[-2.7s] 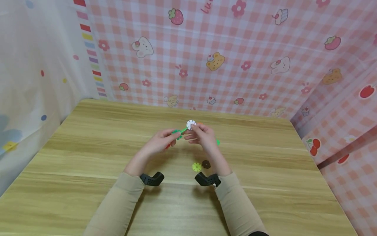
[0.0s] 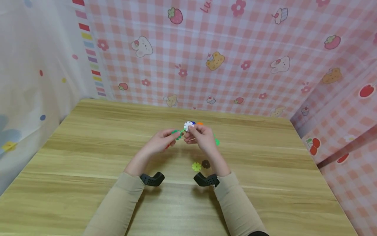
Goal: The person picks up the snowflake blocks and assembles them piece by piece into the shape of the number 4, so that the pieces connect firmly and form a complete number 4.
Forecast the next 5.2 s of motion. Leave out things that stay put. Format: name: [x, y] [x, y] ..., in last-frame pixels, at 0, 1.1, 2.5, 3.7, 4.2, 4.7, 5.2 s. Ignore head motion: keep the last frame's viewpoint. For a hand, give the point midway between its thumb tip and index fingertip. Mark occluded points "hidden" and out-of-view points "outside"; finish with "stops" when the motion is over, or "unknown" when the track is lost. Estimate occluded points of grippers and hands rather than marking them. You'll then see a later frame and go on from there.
chain of green, red and white snowflake blocks: [175, 133] [177, 142] stops
dark green snowflake block: hidden hidden hidden [206, 143] [207, 143] [206, 144] [202, 131]
right hand: [186, 129] [185, 132] [188, 131] [205, 142] [205, 142] [205, 141] [202, 129]

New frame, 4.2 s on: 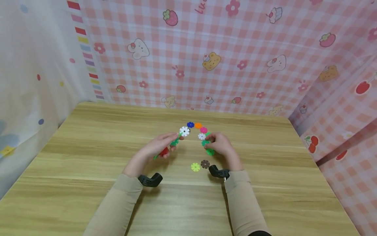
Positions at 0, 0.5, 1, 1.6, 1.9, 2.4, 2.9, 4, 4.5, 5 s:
chain of green, red and white snowflake blocks: [174, 143] [174, 143] [174, 144] [175, 144] [175, 144] [175, 145] [174, 145] [175, 147] [178, 158] [179, 159]
white snowflake block: [184, 131] [185, 131] [185, 132] [186, 134] [186, 134] [187, 136] [186, 136] [186, 138] [192, 154] [194, 158]
dark green snowflake block: [205, 144] [204, 144] [200, 132] [195, 131] [194, 130] [194, 133] [193, 132] [193, 135] [200, 152] [201, 157]
left hand: [180, 136] [180, 136] [181, 137] [181, 138] [181, 138] [182, 139] [181, 140] [181, 141] [185, 154] [185, 150]
right hand: [203, 142] [203, 141] [200, 130] [194, 128] [194, 128] [193, 131] [192, 131] [192, 134] [191, 148] [193, 154]

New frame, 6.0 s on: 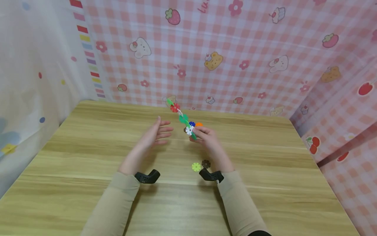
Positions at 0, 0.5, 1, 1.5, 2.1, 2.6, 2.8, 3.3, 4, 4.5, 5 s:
chain of green, red and white snowflake blocks: [183, 119] [169, 119] [170, 121] [169, 122] [170, 122] [167, 122] stops
white snowflake block: [190, 130] [172, 133] [168, 136] [166, 139] [168, 139] hidden hidden hidden [163, 136] stops
dark green snowflake block: [194, 136] [173, 140] [167, 144] [166, 146] [168, 146] [168, 145] [167, 145] [164, 144] stops
left hand: [166, 120] [171, 119] [173, 121] [174, 122] [177, 123] [175, 123] [175, 122] [172, 122] stops
right hand: [190, 130] [175, 134] [170, 137] [168, 139] [171, 139] [172, 141] [180, 142] [201, 156] [195, 164] stops

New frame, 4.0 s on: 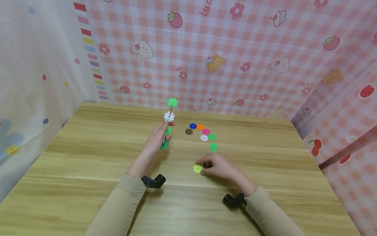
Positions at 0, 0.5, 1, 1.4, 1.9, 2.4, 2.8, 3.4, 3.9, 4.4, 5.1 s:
yellow snowflake block: [197, 168] [198, 169] [199, 169] [185, 150] [172, 142] [168, 139] [169, 139] [166, 138] [168, 139] stops
right hand: [197, 166] [196, 167] [198, 165] [186, 147] [174, 138] [172, 136] [172, 137] [169, 134] [169, 135] stops

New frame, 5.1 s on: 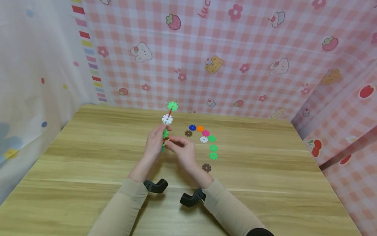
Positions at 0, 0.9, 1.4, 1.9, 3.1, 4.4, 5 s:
brown snowflake block: [207, 168] [207, 168] [207, 168] [207, 168] [207, 168] [206, 167] [200, 160]
right hand: [167, 139] [167, 139] [167, 137] [166, 139] [172, 134] [204, 165] [199, 155]

